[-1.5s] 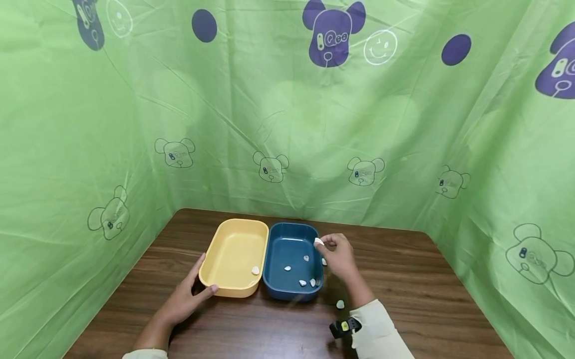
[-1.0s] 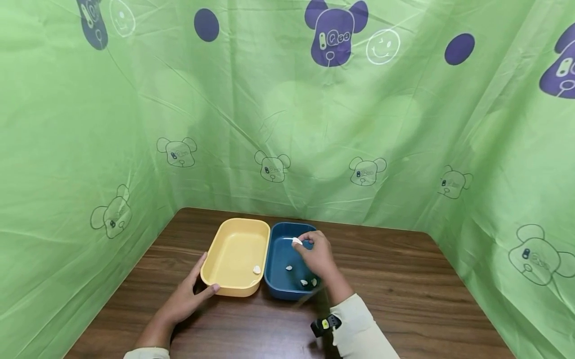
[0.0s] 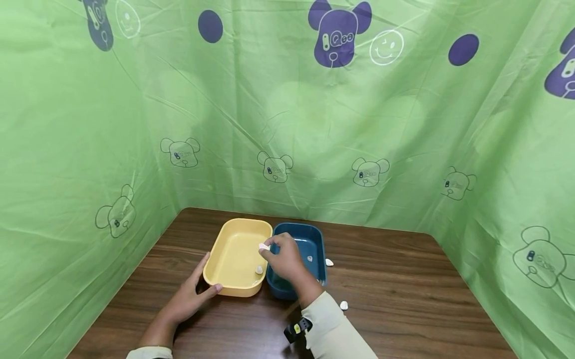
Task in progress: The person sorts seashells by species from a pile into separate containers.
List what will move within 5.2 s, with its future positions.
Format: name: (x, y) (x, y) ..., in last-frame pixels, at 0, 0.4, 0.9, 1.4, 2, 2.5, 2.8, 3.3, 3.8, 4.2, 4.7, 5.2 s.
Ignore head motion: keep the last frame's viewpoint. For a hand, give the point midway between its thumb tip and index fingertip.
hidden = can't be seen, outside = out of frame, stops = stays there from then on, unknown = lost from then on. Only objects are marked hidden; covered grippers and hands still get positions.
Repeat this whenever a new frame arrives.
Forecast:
white seashell: (263, 247) (255, 248) (252, 268) stops
right hand: (259, 251) (251, 252) (256, 249) (263, 247) (282, 243) (302, 241) (312, 243) (327, 248) (334, 253) (333, 258) (331, 263) (329, 265)

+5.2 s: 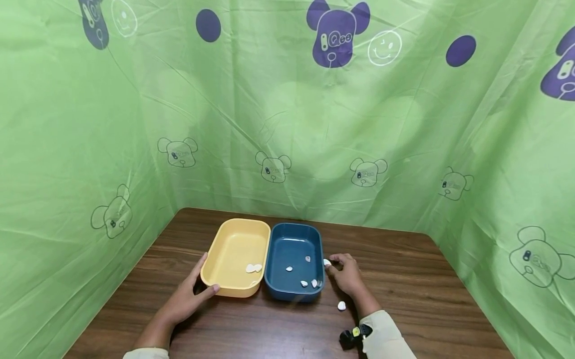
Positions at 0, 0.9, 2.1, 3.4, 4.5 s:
white seashell: (327, 262) (327, 263) (329, 260) (333, 248) (295, 243)
right hand: (327, 266) (326, 266) (328, 265) (333, 253) (294, 247)

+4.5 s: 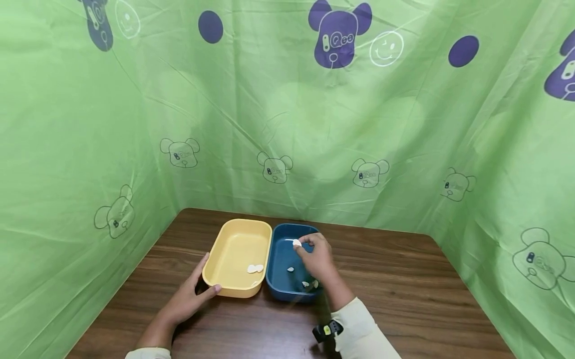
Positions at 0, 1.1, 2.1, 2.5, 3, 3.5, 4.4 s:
white seashell: (296, 243) (260, 250) (248, 279) stops
right hand: (295, 247) (256, 254) (265, 251) (279, 251) (302, 256) (319, 265) (335, 280)

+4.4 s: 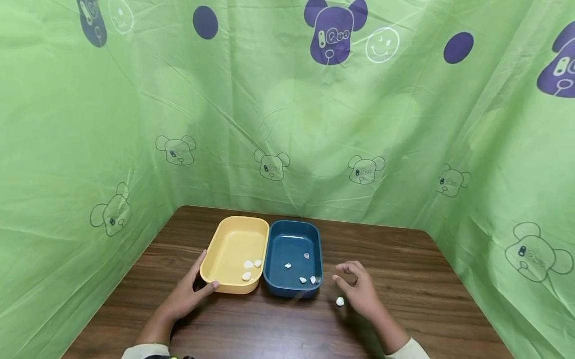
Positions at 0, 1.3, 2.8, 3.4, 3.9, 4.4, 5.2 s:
white seashell: (340, 301) (340, 301) (340, 291) (341, 278) (337, 256) (317, 242) (278, 239)
right hand: (332, 276) (338, 299) (338, 296) (340, 282) (334, 259) (315, 245) (275, 242)

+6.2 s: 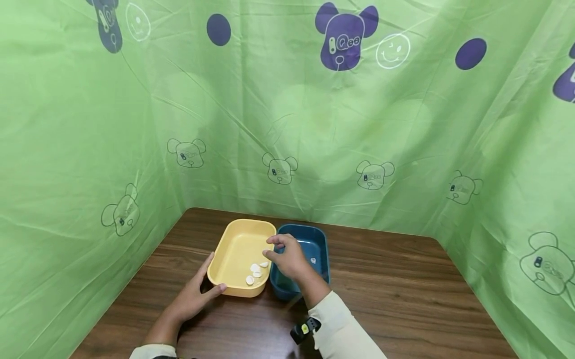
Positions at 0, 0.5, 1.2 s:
right hand: (263, 250) (267, 250) (283, 250)

